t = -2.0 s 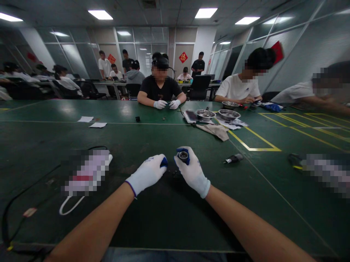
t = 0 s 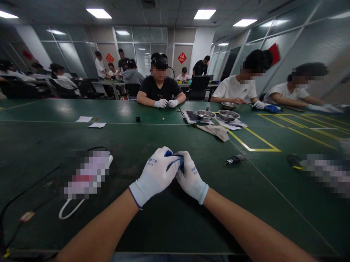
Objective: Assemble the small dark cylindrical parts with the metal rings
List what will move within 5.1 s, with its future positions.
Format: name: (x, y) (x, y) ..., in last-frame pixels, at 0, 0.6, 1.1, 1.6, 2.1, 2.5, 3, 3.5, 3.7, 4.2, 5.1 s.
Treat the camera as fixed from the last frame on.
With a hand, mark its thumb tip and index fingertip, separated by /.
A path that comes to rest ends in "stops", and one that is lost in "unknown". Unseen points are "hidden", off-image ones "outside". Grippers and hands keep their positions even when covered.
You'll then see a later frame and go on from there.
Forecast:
dark cylinder with metal ring: (180, 160) (187, 155) (187, 156) (187, 155) (187, 154) (188, 153) (182, 157) (182, 160) (180, 159) (181, 157) (171, 151)
left hand: (178, 161)/(180, 165) (171, 174)/(172, 171) (163, 157)/(164, 145) (165, 136)/(162, 133) (167, 136)/(166, 134) (172, 148)/(174, 144) (175, 157)/(173, 157) (179, 161)/(175, 162) (178, 161)/(175, 163) (179, 161)/(180, 166) (174, 155)/(172, 150)
right hand: (175, 166)/(174, 157) (180, 156)/(180, 151) (178, 155)/(180, 152) (180, 156)/(179, 151) (180, 156)/(178, 151) (179, 154)/(179, 151) (176, 160)/(176, 157) (174, 167)/(173, 160) (174, 167)/(173, 161) (176, 163)/(174, 158) (180, 162)/(181, 143)

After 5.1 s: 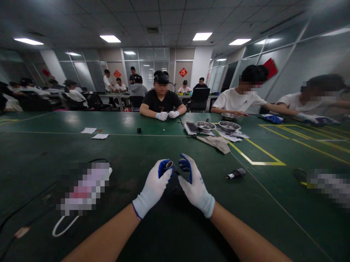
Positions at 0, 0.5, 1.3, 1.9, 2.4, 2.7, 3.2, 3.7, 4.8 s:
dark cylinder with metal ring: (169, 165) (165, 164) (162, 171) (162, 165) (167, 149) (170, 136) (160, 127) stops
dark cylinder with metal ring: (237, 174) (237, 174) hidden hidden hidden hidden hidden (192, 168) (182, 166)
left hand: (173, 168)/(172, 162) (166, 165)/(165, 158) (160, 173)/(164, 163) (165, 173)/(162, 167) (169, 157)/(167, 150) (169, 153)/(166, 147) (168, 155)/(165, 151) (164, 161)/(165, 159) (177, 175)/(175, 174)
right hand: (180, 175)/(180, 156) (197, 161)/(201, 155) (227, 170)/(235, 165) (223, 170)/(231, 166) (218, 170)/(222, 163) (214, 170)/(216, 164) (205, 170)/(206, 163) (186, 161)/(187, 159) (180, 165)/(186, 159)

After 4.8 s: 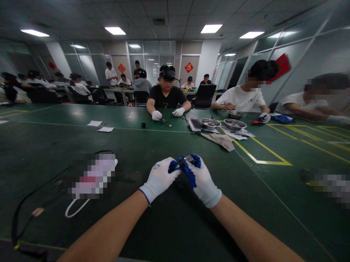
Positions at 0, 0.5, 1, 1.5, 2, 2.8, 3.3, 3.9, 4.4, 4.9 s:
dark cylinder with metal ring: (186, 160) (186, 160) (187, 160) (189, 158) (191, 157) (192, 156) (193, 157) (193, 159) stops
small shiny metal insert: hidden hidden hidden hidden hidden hidden hidden hidden (167, 149) (164, 132)
left hand: (180, 169)/(178, 168) (180, 169)/(179, 171) (179, 168)/(179, 171) (176, 164)/(176, 174) (172, 159)/(174, 159) (179, 159)/(177, 157) (168, 166)/(172, 157) (167, 166)/(166, 158) (165, 168)/(163, 158) (172, 166)/(169, 166)
right hand: (184, 159)/(189, 154) (184, 160)/(189, 153) (186, 158)/(190, 154) (190, 157)/(194, 153) (192, 155)/(197, 152) (193, 154)/(197, 151) (195, 152)/(199, 150) (193, 153)/(196, 152) (192, 155)/(195, 153) (190, 155)/(194, 153)

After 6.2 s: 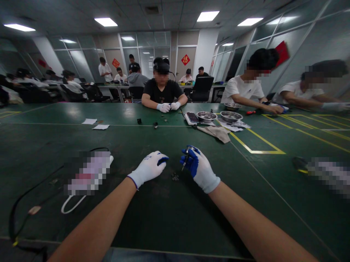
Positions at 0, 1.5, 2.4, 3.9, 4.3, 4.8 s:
dark cylinder with metal ring: (187, 155) (182, 157) (184, 160) (180, 166) (180, 165) (182, 164)
left hand: (164, 163)/(168, 159) (171, 176)/(173, 170) (172, 160)/(176, 156) (177, 169)/(176, 168) (168, 158)/(172, 153) (171, 176)/(174, 175)
right hand: (187, 148)/(190, 147) (175, 155)/(178, 154) (174, 162)/(177, 162) (176, 170)/(175, 169) (178, 169)/(177, 166) (179, 167)/(178, 165)

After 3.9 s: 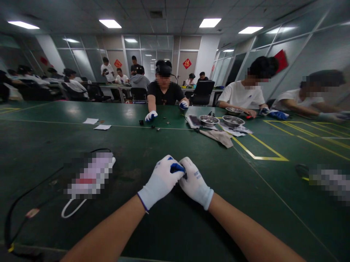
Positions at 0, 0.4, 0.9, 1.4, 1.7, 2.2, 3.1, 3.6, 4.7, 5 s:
dark cylinder with metal ring: (183, 170) (184, 169) (186, 169) (184, 169) (185, 169) (185, 172) (183, 169) (190, 162) (187, 166) (187, 165)
left hand: (181, 173)/(180, 172) (171, 162)/(175, 157) (174, 180)/(177, 179) (174, 165)/(177, 161) (181, 169)/(183, 170) (184, 172)/(184, 174) (181, 171)/(176, 161) (173, 177)/(181, 175) (175, 182)/(179, 176) (173, 179)/(175, 175)
right hand: (179, 174)/(179, 173) (181, 173)/(181, 170) (183, 172)/(182, 169) (179, 172)/(179, 170) (178, 171)/(180, 171) (177, 173)/(178, 174) (180, 173)/(177, 172) (188, 167)/(186, 162) (185, 170)/(181, 166) (186, 170)/(182, 166)

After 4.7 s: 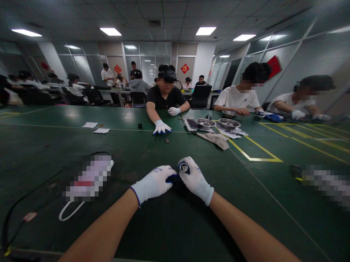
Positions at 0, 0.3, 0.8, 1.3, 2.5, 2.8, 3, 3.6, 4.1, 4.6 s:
left hand: (172, 185)/(176, 179) (171, 181)/(173, 178) (170, 182)/(174, 181) (172, 168)/(176, 165) (179, 175)/(178, 178) (177, 173)/(177, 170) (178, 170)/(178, 164) (181, 172)/(180, 161) (167, 156)/(159, 147) (173, 138)/(162, 132)
right hand: (182, 173)/(179, 168) (183, 172)/(179, 168) (181, 172)/(178, 169) (179, 173)/(178, 171) (174, 178)/(173, 173) (174, 177)/(173, 164) (174, 176)/(176, 155) (176, 171)/(184, 148) (183, 165)/(187, 150) (183, 166)/(185, 154)

